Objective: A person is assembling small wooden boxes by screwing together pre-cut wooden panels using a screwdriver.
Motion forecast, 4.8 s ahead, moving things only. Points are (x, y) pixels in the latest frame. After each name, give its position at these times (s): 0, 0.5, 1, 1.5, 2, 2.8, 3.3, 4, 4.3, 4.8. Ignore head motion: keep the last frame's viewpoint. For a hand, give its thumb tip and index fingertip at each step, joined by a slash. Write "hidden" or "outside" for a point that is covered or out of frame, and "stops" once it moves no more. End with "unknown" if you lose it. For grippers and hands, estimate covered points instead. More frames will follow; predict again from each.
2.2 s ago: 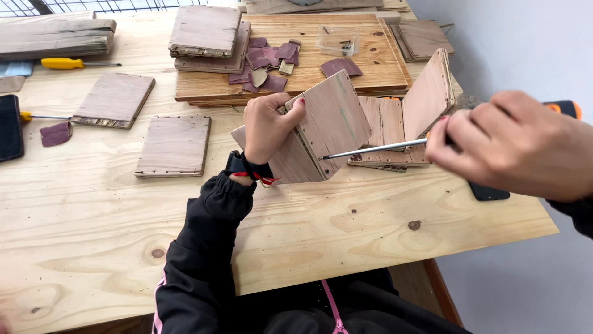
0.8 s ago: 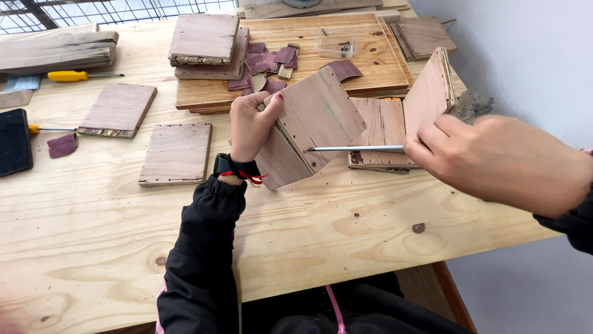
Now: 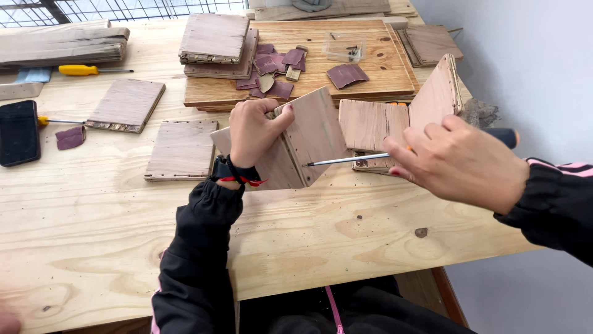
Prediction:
black and orange screwdriver: (398, 153) (381, 141) (386, 141) (347, 154) (318, 168) (318, 178) (323, 178) (313, 188) (312, 182) (317, 203)
plywood panel with green mark: (313, 135) (286, 135) (290, 141) (301, 146) (308, 135) (310, 137) (308, 135) (303, 129) (300, 128) (297, 148)
plain plywood panel: (271, 165) (249, 172) (252, 178) (263, 177) (265, 174) (255, 169) (258, 171) (256, 166) (254, 166) (258, 179)
left hand: (286, 109)/(260, 120) (256, 112)/(232, 127) (262, 114)/(238, 130) (281, 121)/(270, 134) (285, 123)/(266, 140) (292, 131)/(276, 145) (290, 128)/(272, 144) (284, 127)/(268, 142) (284, 126)/(268, 141) (281, 126)/(263, 140)
right hand: (392, 170)/(406, 149) (401, 129)/(340, 135) (380, 136)/(334, 140) (329, 156)/(332, 177) (301, 175)/(308, 195) (309, 184)/(313, 188) (306, 181)/(312, 191) (303, 183)/(308, 178) (306, 176)/(312, 177) (305, 195)/(313, 188)

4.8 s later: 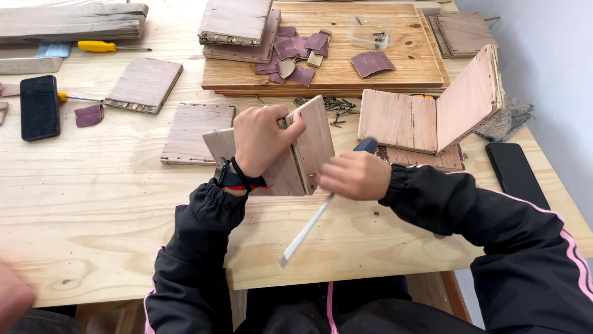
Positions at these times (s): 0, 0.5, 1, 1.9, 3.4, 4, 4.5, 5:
black and orange screwdriver: (331, 198) (323, 186) (356, 95) (389, 207) (397, 210) (391, 214) (395, 202) (414, 177)
plywood panel with green mark: (313, 139) (305, 131) (294, 127) (317, 126) (316, 127) (323, 127) (317, 128) (311, 125)
plain plywood panel: (271, 169) (264, 163) (257, 157) (255, 152) (252, 155) (233, 145) (250, 152) (251, 153)
left hand: (298, 115)/(278, 130) (292, 111)/(275, 125) (278, 102)/(263, 115) (300, 121)/(281, 135) (299, 119)/(284, 132) (313, 130)/(291, 146) (305, 124)/(286, 134) (294, 113)/(279, 128)
right hand: (319, 189)/(327, 182) (314, 170)/(322, 171) (346, 106)/(353, 88) (395, 220)/(381, 205) (405, 222)/(391, 209) (401, 217)/(377, 221) (404, 209)/(398, 194) (410, 177)/(410, 173)

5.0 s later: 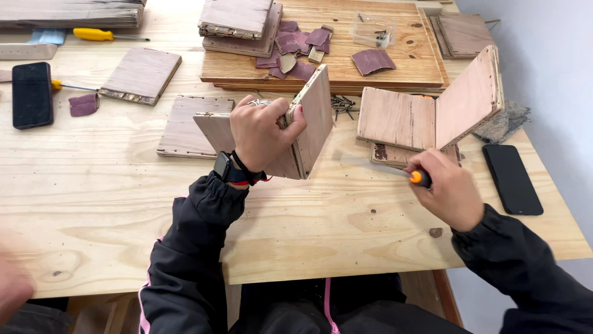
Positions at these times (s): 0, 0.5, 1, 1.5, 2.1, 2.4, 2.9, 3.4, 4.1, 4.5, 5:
black and orange screwdriver: (413, 175) (327, 178) (318, 183) (313, 192) (364, 92) (350, 131) (354, 124) (327, 152) (361, 118) (379, 141) (379, 174)
plywood panel with green mark: (312, 121) (317, 126) (317, 129) (316, 136) (310, 151) (318, 179) (311, 148) (293, 175) (311, 115) (255, 133) (263, 137)
plain plywood panel: (252, 147) (264, 160) (268, 163) (270, 165) (262, 170) (264, 181) (259, 177) (266, 195) (305, 117) hidden hidden
left hand: (296, 108)/(280, 122) (295, 109)/(278, 124) (297, 111)/(278, 126) (301, 114)/(283, 127) (294, 113)/(277, 126) (313, 137)/(292, 146) (259, 85)/(268, 114) (271, 102)/(287, 117) (303, 99)/(293, 90) (243, 116)/(226, 110) (253, 128)/(238, 94)
right hand: (409, 175)/(410, 171) (315, 175)/(315, 172) (315, 181)/(316, 180) (319, 185)/(318, 188) (347, 97)/(351, 97) (339, 159)/(333, 141) (338, 140)/(337, 135) (313, 163)/(314, 149) (340, 116)/(347, 117) (361, 143)/(354, 139) (367, 182)/(360, 178)

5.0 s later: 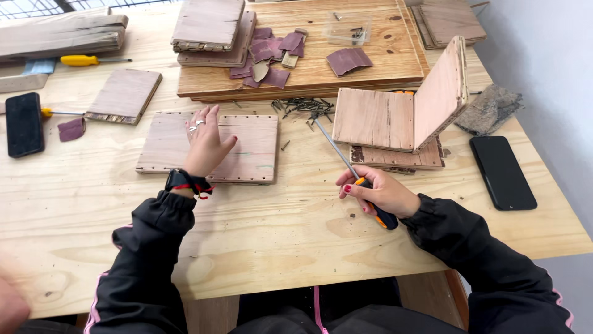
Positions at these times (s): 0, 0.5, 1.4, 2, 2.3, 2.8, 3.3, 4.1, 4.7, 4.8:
black and orange screwdriver: (358, 178) (427, 166) (410, 152) (371, 143) (356, 109) (451, 92) (397, 136) (392, 133) (381, 116) (379, 119)
plywood panel with green mark: (243, 148) (218, 151) stops
L-shaped pair of joined plywood panels: (413, 108) (415, 107) (283, 81) (264, 147) (269, 156) (274, 104) (253, 103) (252, 104) (260, 110) (258, 110)
left hand: (234, 139)/(216, 107) (412, 157)/(404, 113) (257, 75)/(263, 72) (244, 125)/(251, 131) (257, 129)/(257, 134) (288, 169)/(287, 154) (263, 167)/(256, 165) (270, 163)/(256, 168) (271, 169)/(261, 170) (272, 169)/(261, 170)
right hand: (345, 188)/(340, 184) (409, 165)/(398, 168) (396, 156)/(402, 139) (385, 178)/(400, 147) (378, 147)/(373, 116) (528, 142)/(520, 109) (461, 118)/(442, 121) (457, 111)/(436, 117) (400, 101)/(443, 80) (399, 115)/(451, 81)

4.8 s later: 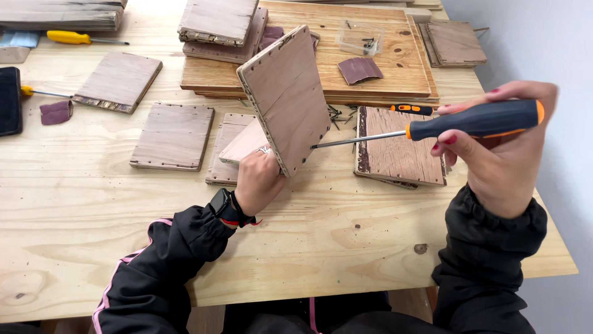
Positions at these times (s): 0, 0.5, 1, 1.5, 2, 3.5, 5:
black and orange screwdriver: (419, 131) (402, 135) (401, 145) (399, 138) (395, 143) (326, 160) (387, 149)
L-shaped pair of joined plywood panels: (282, 109) (268, 104) (264, 104) (263, 105) (263, 104) (286, 119) (264, 105)
left hand: (281, 170)/(271, 170) (268, 171)/(261, 169) (269, 171)/(258, 171) (267, 169)/(256, 171) (268, 168)/(257, 169) (284, 164)/(284, 166) (274, 157)/(266, 162)
right hand: (442, 129)/(500, 102) (481, 115)/(471, 125) (519, 112)/(492, 131) (439, 154)/(465, 128) (460, 126)/(449, 122) (322, 156)/(321, 158) (436, 133)/(448, 138)

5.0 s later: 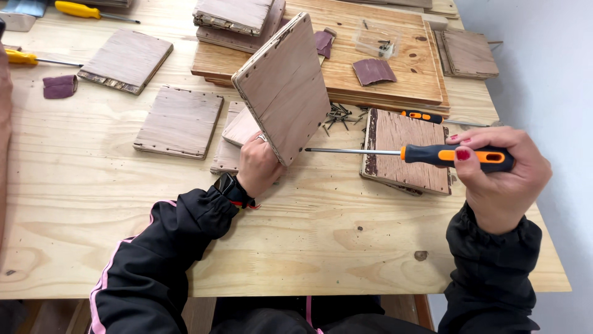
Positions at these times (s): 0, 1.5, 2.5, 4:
black and orange screwdriver: (406, 153) (390, 192) (387, 197) (392, 202)
L-shaped pair of joined plywood panels: (280, 97) (287, 103) (292, 104) (302, 108)
left hand: (285, 152)/(276, 155) (293, 153)/(279, 157) (291, 154)/(285, 156) (290, 153)/(290, 149)
right hand: (459, 141)/(471, 146) (431, 224)/(426, 221) (420, 203)/(396, 201) (420, 233)/(395, 215)

